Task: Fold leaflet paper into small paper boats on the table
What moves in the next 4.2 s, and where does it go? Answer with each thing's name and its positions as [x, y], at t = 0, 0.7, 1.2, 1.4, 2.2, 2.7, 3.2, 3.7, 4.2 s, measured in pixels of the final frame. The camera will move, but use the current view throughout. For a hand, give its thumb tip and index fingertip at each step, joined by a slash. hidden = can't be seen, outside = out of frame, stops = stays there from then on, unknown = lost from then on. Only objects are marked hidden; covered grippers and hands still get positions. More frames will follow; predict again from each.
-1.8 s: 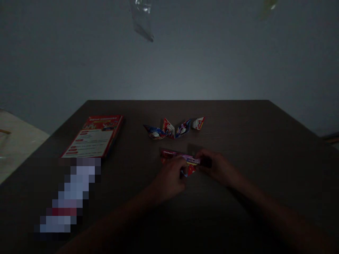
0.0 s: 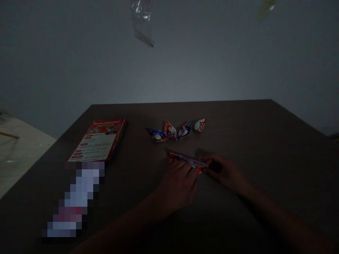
folded red leaflet paper: [189, 163] [198, 161] [197, 155] [195, 153] [192, 156] [191, 156] [194, 153] [195, 149] [195, 149]
left hand: [196, 180]/[196, 177] [179, 171]/[184, 168] [181, 162]/[183, 159] [180, 162]/[184, 159] [179, 161]/[179, 161] [178, 160]/[178, 161] [179, 156]/[180, 156] [179, 152]/[180, 153] [180, 152]/[180, 152]
right hand: [205, 169]/[202, 164] [211, 154]/[214, 149] [212, 152]/[211, 149] [212, 152]/[209, 152] [207, 159]/[204, 160] [207, 158]/[203, 160] [208, 154]/[207, 160] [212, 152]/[210, 154] [210, 152]/[210, 151]

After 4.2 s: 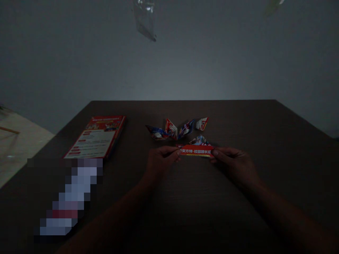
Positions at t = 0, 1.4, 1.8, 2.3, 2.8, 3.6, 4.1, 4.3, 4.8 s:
folded red leaflet paper: [197, 148] [198, 155] [197, 154] [198, 155] [196, 165] [204, 186] [205, 188] [204, 191] [204, 192]
left hand: [181, 151]/[181, 151] [193, 158]/[194, 156] [191, 156]/[193, 155] [193, 158]/[192, 157] [191, 158]/[192, 160] [195, 163]/[197, 171] [196, 164]/[199, 173] [196, 164]/[198, 174] [195, 163]/[196, 172]
right hand: [213, 152]/[212, 150] [205, 163]/[203, 159] [206, 160]/[203, 158] [203, 162]/[201, 159] [202, 171]/[199, 166] [202, 171]/[198, 166] [201, 170]/[196, 166] [201, 171]/[193, 166] [203, 174]/[192, 166]

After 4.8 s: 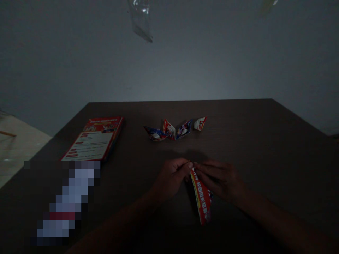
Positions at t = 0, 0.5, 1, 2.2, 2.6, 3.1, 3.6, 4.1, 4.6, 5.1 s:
left hand: [193, 164]/[194, 173] [192, 164]/[194, 173] [193, 163]/[194, 171] [194, 165]/[196, 172] [195, 166]/[196, 175] [198, 171]/[196, 181] stops
right hand: [200, 174]/[189, 167] [200, 175]/[191, 169] [199, 176]/[190, 170] [198, 169]/[197, 171] stops

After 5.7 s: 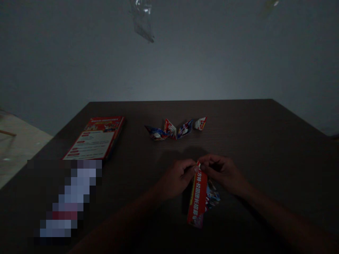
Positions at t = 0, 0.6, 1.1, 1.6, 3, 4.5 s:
folded red leaflet paper: [201, 195] [201, 198] [200, 190] [199, 184] [203, 152] [199, 157]
left hand: [200, 168]/[197, 177] [201, 170]/[196, 179] [199, 166]/[197, 176] [195, 162]/[196, 170] [196, 174]/[197, 165] [193, 172]/[194, 171]
right hand: [200, 167]/[198, 165] [199, 165]/[201, 170] [200, 166]/[202, 173] [199, 165]/[201, 172] [205, 155]/[206, 154] [200, 170]/[196, 172]

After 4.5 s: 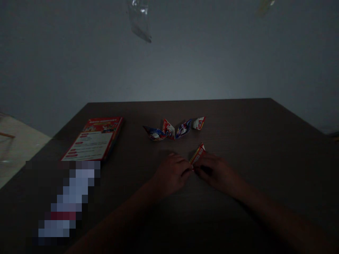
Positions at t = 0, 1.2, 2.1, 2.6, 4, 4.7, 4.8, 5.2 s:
left hand: [192, 172]/[193, 171] [190, 170]/[188, 166] [184, 168]/[183, 170] [179, 169]/[183, 170] [183, 170]/[182, 169] [190, 171]/[187, 166] stops
right hand: [199, 170]/[194, 172] [197, 172]/[193, 172] [193, 169]/[195, 170] [186, 170]/[190, 165] [195, 165]/[198, 164] [207, 148]/[203, 147] stops

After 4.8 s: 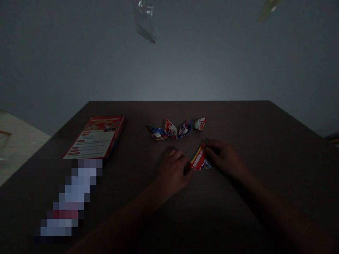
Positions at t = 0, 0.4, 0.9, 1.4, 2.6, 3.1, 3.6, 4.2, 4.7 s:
folded red leaflet paper: [200, 159] [200, 157] [200, 156] [196, 159] [197, 160] [194, 158] [194, 166] stops
left hand: [193, 170]/[191, 166] [192, 170]/[192, 165] [193, 171]/[194, 166] [194, 172]/[197, 168] [198, 177]/[198, 166] [198, 177]/[201, 164] [189, 166]/[190, 161] [186, 161]/[187, 161] [184, 161]/[185, 160]
right hand: [207, 149]/[203, 147] [207, 146]/[203, 145] [207, 146]/[207, 142] [205, 151]/[203, 142] [203, 156]/[198, 150] [199, 161]/[196, 152] [201, 161]/[197, 153] [202, 165]/[195, 157] [204, 169]/[193, 160]

